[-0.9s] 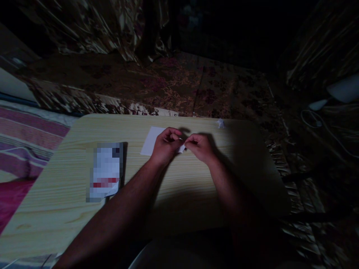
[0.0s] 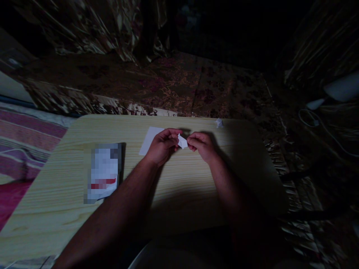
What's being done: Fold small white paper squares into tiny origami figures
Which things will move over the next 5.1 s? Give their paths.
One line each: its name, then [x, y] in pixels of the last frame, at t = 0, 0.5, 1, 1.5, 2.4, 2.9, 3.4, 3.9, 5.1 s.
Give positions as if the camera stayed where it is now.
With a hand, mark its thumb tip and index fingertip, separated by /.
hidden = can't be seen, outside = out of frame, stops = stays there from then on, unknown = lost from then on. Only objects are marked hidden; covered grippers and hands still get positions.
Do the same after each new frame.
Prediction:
small white origami figure: [182, 142] [184, 148] [184, 149] [181, 146] [179, 141] [177, 135] [182, 133] [181, 134] [181, 138]
left hand: [181, 141]/[181, 133] [184, 146]/[184, 142] [184, 146]/[182, 145] [181, 144]/[178, 141] [178, 141]/[176, 138] [175, 137]/[172, 134] [180, 137]/[177, 135] [182, 138]/[180, 138] [174, 134]/[175, 134]
right hand: [188, 140]/[188, 143] [187, 142]/[189, 145] [188, 141]/[189, 144] [187, 139]/[187, 141] [183, 146]/[184, 133] [186, 140]/[188, 137] [182, 140]/[183, 141] [184, 139]/[185, 140] [185, 142]/[188, 143]

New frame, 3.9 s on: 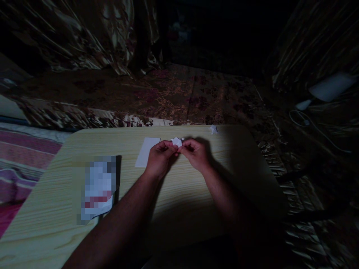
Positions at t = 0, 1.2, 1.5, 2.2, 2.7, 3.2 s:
small white origami figure: [177, 143] [176, 147] [178, 142] [179, 147] [180, 149] [177, 144]
left hand: [178, 148]/[176, 147] [169, 144]/[170, 143] [178, 148]/[175, 145] [179, 148]/[177, 149] [179, 151]/[176, 152] [177, 147]/[174, 147]
right hand: [179, 148]/[181, 148] [181, 151]/[183, 152] [181, 147]/[183, 149] [186, 145]/[186, 145] [188, 146]/[189, 146] [189, 144]/[191, 144]

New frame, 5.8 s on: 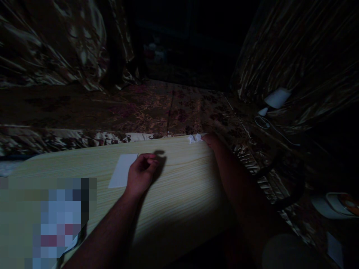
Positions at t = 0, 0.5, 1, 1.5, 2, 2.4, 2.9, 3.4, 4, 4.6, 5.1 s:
left hand: [159, 161]/[155, 157] [158, 161]/[155, 158] [158, 161]/[156, 158] [158, 162]/[157, 161] [137, 158]/[138, 157] [133, 165]/[123, 161] [133, 169]/[121, 164] [132, 169]/[122, 164] [133, 167]/[123, 165] [131, 168]/[123, 163] [130, 168]/[121, 161]

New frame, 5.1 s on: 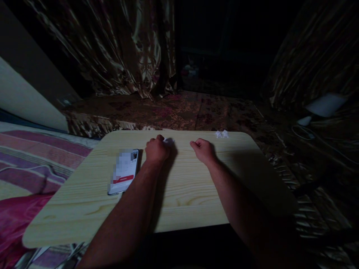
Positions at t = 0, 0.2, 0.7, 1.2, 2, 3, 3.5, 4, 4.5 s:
white paper sheet: [168, 143] [168, 143] [167, 144] [168, 143] [168, 143] [169, 143] [170, 146] [182, 149] [183, 146]
left hand: [168, 146]/[163, 140] [168, 146]/[163, 140] [168, 146]/[163, 143] [169, 146]/[164, 147] [171, 148]/[162, 138] [170, 148]/[164, 138] [170, 145]/[166, 134] [182, 143]/[178, 138] [181, 139]/[183, 141]

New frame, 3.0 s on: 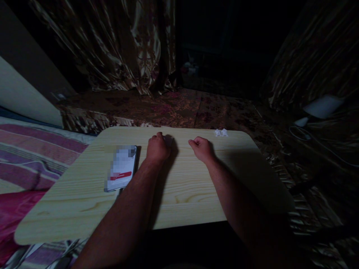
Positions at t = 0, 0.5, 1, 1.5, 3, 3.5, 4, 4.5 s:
white paper sheet: [168, 140] [169, 143] [181, 146] [182, 143] [186, 140] [187, 139] [188, 139] [189, 143]
left hand: [169, 146]/[163, 135] [168, 142]/[165, 131] [182, 140]/[178, 135] [180, 137]/[182, 138] [188, 140]/[186, 138] [188, 140]/[186, 139] [188, 140]/[186, 139] [186, 139]/[186, 139]
right hand: [191, 141]/[194, 147] [190, 140]/[194, 147] [187, 141]/[189, 143] [190, 138]/[192, 141] [189, 138]/[192, 139] [190, 138]/[192, 139] [191, 137]/[193, 138] [192, 141]/[195, 126]

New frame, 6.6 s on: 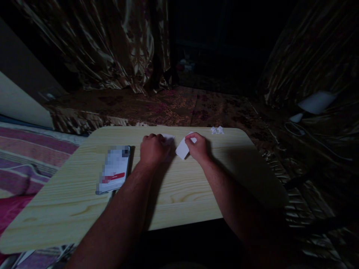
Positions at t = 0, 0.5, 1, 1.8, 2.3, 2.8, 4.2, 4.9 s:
white paper sheet: [185, 146] [184, 147] [187, 146] [183, 143] [176, 134] [187, 152] [186, 146] [179, 147]
white paper sheet: [167, 143] [160, 137] [152, 143] stops
left hand: [169, 146]/[164, 141] [161, 147]/[161, 144] [183, 142]/[181, 139] [178, 138]/[177, 138] [173, 138]/[172, 138] [182, 143]/[181, 139] [177, 137]/[175, 139] [177, 138]/[176, 140]
right hand: [188, 139]/[186, 139] [188, 141]/[186, 138] [186, 140]/[194, 125] [189, 137]/[189, 139] [189, 137]/[192, 138] [187, 139]/[186, 134] [188, 140]/[182, 136] [184, 142]/[182, 140]

